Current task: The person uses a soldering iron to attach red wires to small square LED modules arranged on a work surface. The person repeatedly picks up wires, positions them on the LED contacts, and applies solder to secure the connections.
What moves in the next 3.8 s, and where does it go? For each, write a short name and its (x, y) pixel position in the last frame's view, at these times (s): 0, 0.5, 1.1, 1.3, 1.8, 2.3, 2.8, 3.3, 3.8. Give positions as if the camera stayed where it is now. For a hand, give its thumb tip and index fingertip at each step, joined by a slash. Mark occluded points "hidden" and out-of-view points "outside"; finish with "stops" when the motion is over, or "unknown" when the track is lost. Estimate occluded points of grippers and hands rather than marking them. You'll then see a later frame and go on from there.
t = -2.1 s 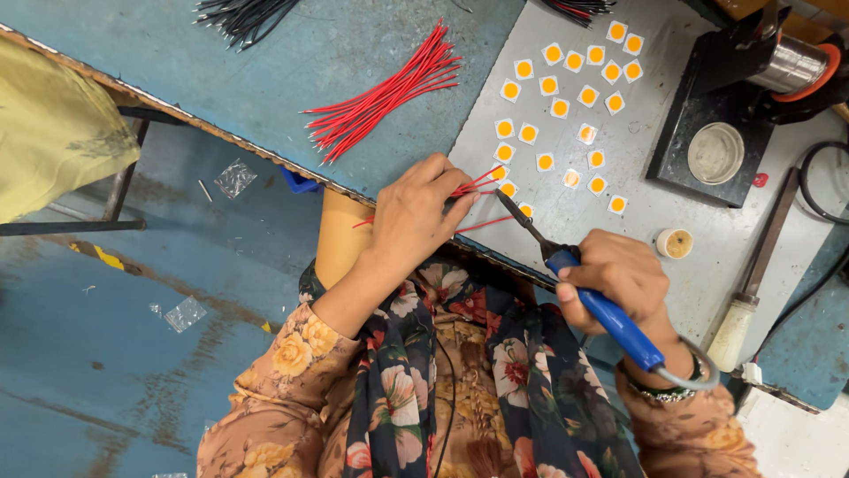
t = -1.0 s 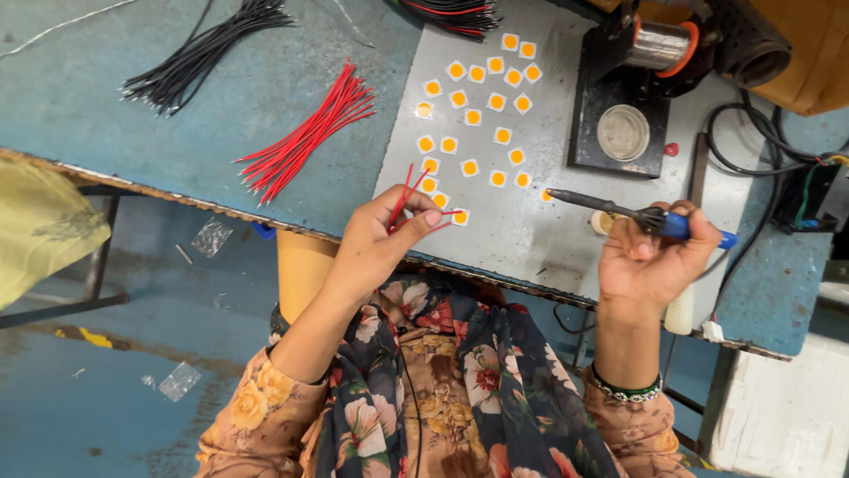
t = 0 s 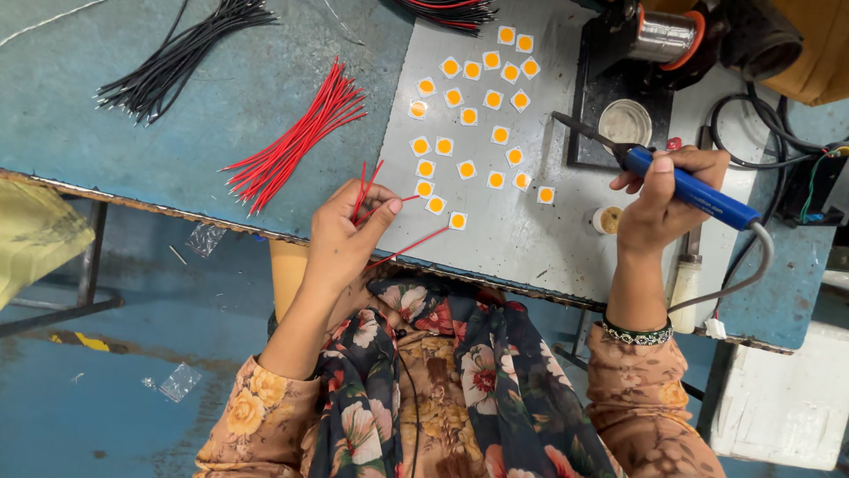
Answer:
blue soldering iron: (646, 163) (617, 174) (726, 183) (716, 188) (574, 243) (522, 246) (514, 248) (508, 246) (489, 254)
small bunch of red wires: (363, 197) (362, 198) (367, 192) (367, 191) (378, 204) (386, 204) stops
right hand: (667, 150)/(670, 159) (609, 163)/(625, 168) (789, 178)/(760, 183) (764, 181)/(742, 192) (593, 248)/(610, 234) (518, 260)/(536, 243) (511, 259)/(530, 247) (505, 258)/(525, 247) (483, 264)/(497, 260)

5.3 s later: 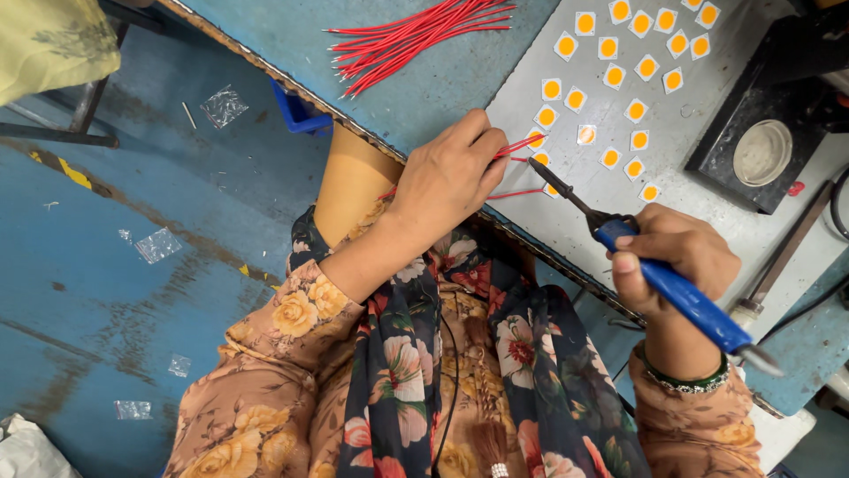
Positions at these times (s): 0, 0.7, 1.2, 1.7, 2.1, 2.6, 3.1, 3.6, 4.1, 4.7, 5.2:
blue soldering iron: (624, 239) (691, 255) (629, 245) (607, 250) (651, 244) (627, 245) (628, 245) (623, 244) (630, 242) (610, 242) (661, 253)
right hand: (615, 247)/(638, 246) (730, 269)/(745, 255) (637, 259)/(653, 246) (605, 257)/(621, 253) (662, 259)/(681, 246) (634, 259)/(651, 249) (637, 257)/(656, 248) (624, 256)/(643, 243) (636, 254)/(654, 245) (607, 248)/(629, 244) (681, 265)/(704, 252)

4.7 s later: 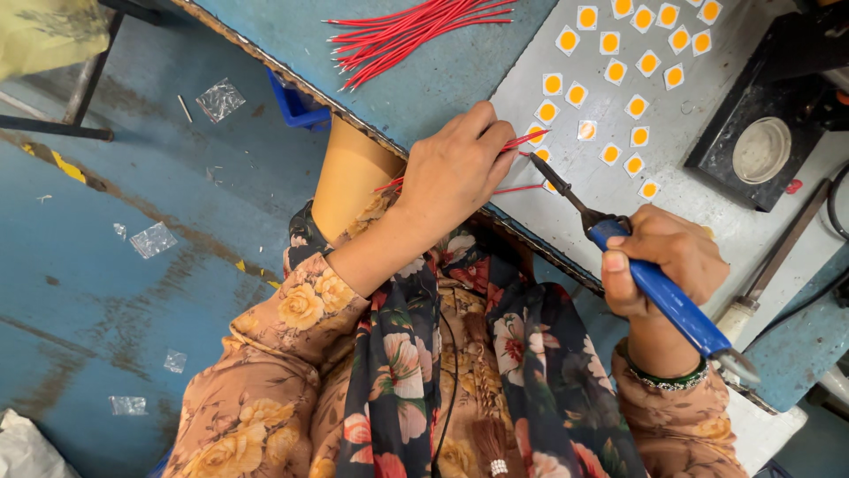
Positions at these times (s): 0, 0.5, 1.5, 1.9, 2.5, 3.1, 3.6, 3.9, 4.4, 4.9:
blue soldering iron: (614, 239) (665, 251) (739, 258) (743, 259) (680, 221) (649, 212) (643, 212) (643, 211) (631, 211) (615, 215)
square LED module: (541, 155) (541, 155) (547, 162) (545, 179) stops
left hand: (515, 156)/(506, 141) (513, 156)/(503, 141) (516, 166)/(511, 156) (505, 147)/(516, 138) (505, 147)/(498, 134) (503, 148)/(498, 136) (502, 149)/(498, 134) (503, 149)/(499, 134) (500, 152)/(496, 138) (498, 153)/(492, 141)
right hand: (612, 245)/(634, 241) (686, 262)/(708, 250) (791, 280)/(783, 267) (793, 283)/(784, 269) (709, 229)/(718, 219) (663, 223)/(672, 209) (653, 225)/(667, 210) (655, 223)/(668, 211) (632, 220)/(646, 219) (607, 225)/(621, 222)

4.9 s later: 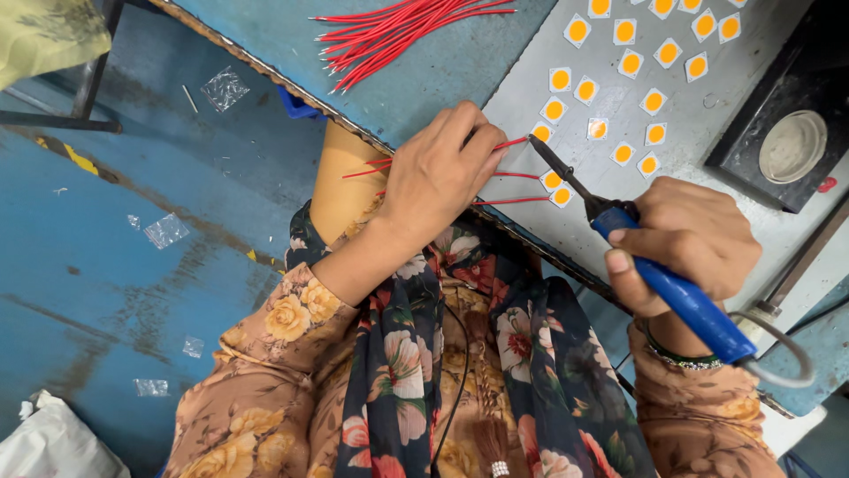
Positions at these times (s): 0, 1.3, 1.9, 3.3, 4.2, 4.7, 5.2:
blue soldering iron: (624, 230) (636, 231) (708, 238) (670, 199) (657, 201) (666, 205) (653, 205)
small bunch of red wires: (500, 146) (499, 144) (501, 143) (514, 122) stops
left hand: (501, 155)/(494, 144) (503, 152)/(493, 141) (504, 154)/(496, 142) (515, 127)/(505, 119) (516, 131)/(507, 119) stops
right hand: (615, 240)/(631, 237) (634, 245)/(651, 235) (726, 250)/(756, 242) (672, 209)/(694, 192) (652, 212)/(676, 204) (666, 212)/(688, 205) (651, 214)/(672, 209)

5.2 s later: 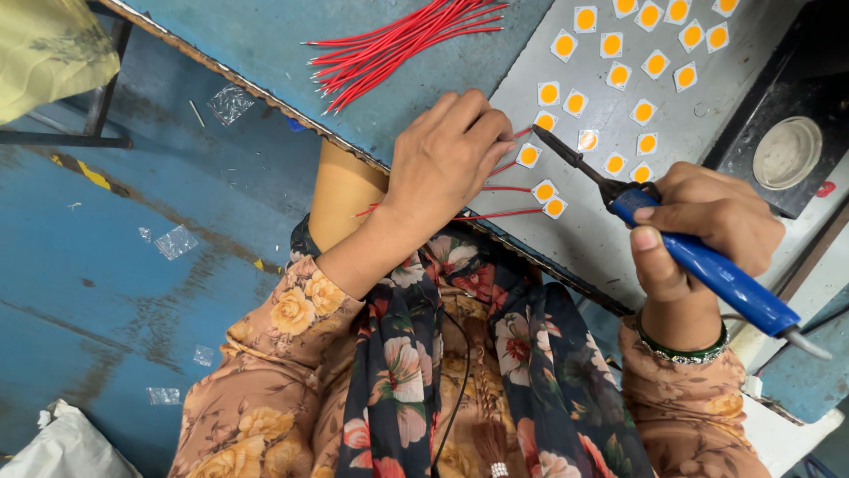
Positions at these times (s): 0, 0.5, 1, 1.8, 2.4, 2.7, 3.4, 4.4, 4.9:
blue soldering iron: (642, 211) (643, 211) (654, 216) (656, 214) (641, 214) (652, 213) (638, 215) (777, 263) (809, 273)
small bunch of red wires: (512, 137) (512, 137) (513, 137) (513, 136) (512, 138) (512, 137) (513, 136) (475, 173) (490, 193)
left hand: (509, 147)/(500, 138) (510, 149)/(501, 136) (511, 147)/(500, 136) (511, 146)/(499, 135) (511, 146)/(499, 136) (510, 148)/(500, 134) (513, 145)/(501, 134) (482, 210)/(469, 134) (461, 211)/(458, 193)
right hand: (640, 220)/(661, 215) (644, 221)/(664, 215) (654, 229)/(676, 216) (657, 226)/(680, 215) (638, 225)/(663, 217) (651, 223)/(673, 211) (638, 230)/(658, 221) (817, 288)/(813, 279) outside

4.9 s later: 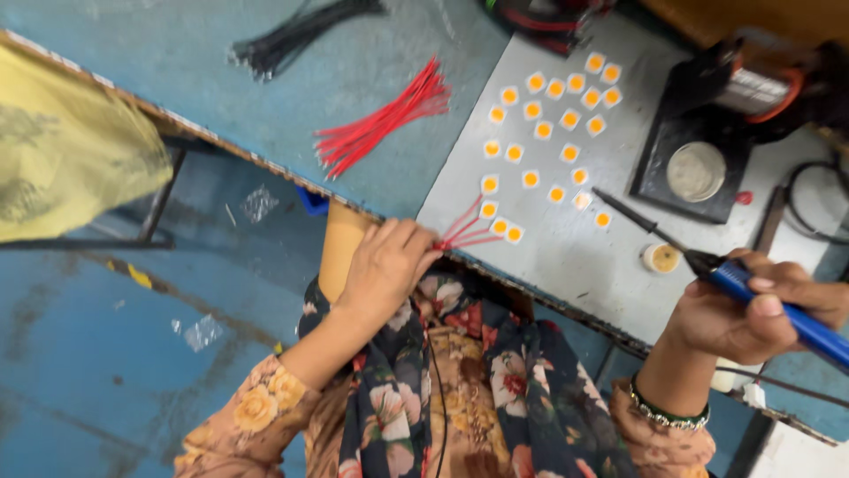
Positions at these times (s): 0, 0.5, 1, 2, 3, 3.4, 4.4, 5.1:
blue soldering iron: (734, 278) (744, 282) (758, 276) (772, 272) (761, 299) (764, 295) (758, 310) (762, 313)
small bunch of red wires: (454, 238) (460, 236) (438, 131) outside outside hidden hidden hidden
square LED module: (513, 234) (512, 252) (505, 162) hidden hidden hidden hidden hidden
square LED module: (499, 227) (501, 234) (496, 147) hidden hidden hidden hidden hidden
square LED module: (488, 210) (487, 208) (492, 116) hidden hidden hidden hidden hidden
square LED module: (490, 185) (506, 204) (502, 119) hidden hidden hidden hidden hidden
square LED module: (492, 149) (492, 149) (492, 149) (492, 149) hidden hidden (498, 201) (501, 181)
square LED module: (513, 151) (513, 151) (513, 151) (513, 151) (513, 151) (519, 188) (518, 209) (518, 209)
left hand: (436, 257)/(431, 242) (433, 251)/(428, 239) (405, 139)/(399, 124) (386, 58)/(369, 30) (505, 171)/(520, 143) (499, 193)/(520, 183) (484, 220)/(494, 189) (519, 230)/(500, 199)
right hand: (779, 291)/(789, 289) (790, 297)/(792, 292) (799, 292)/(806, 290) (813, 288)/(786, 287) (809, 316)/(816, 314) (806, 315)/(800, 305) (799, 341)/(777, 317) (799, 341)/(776, 312)

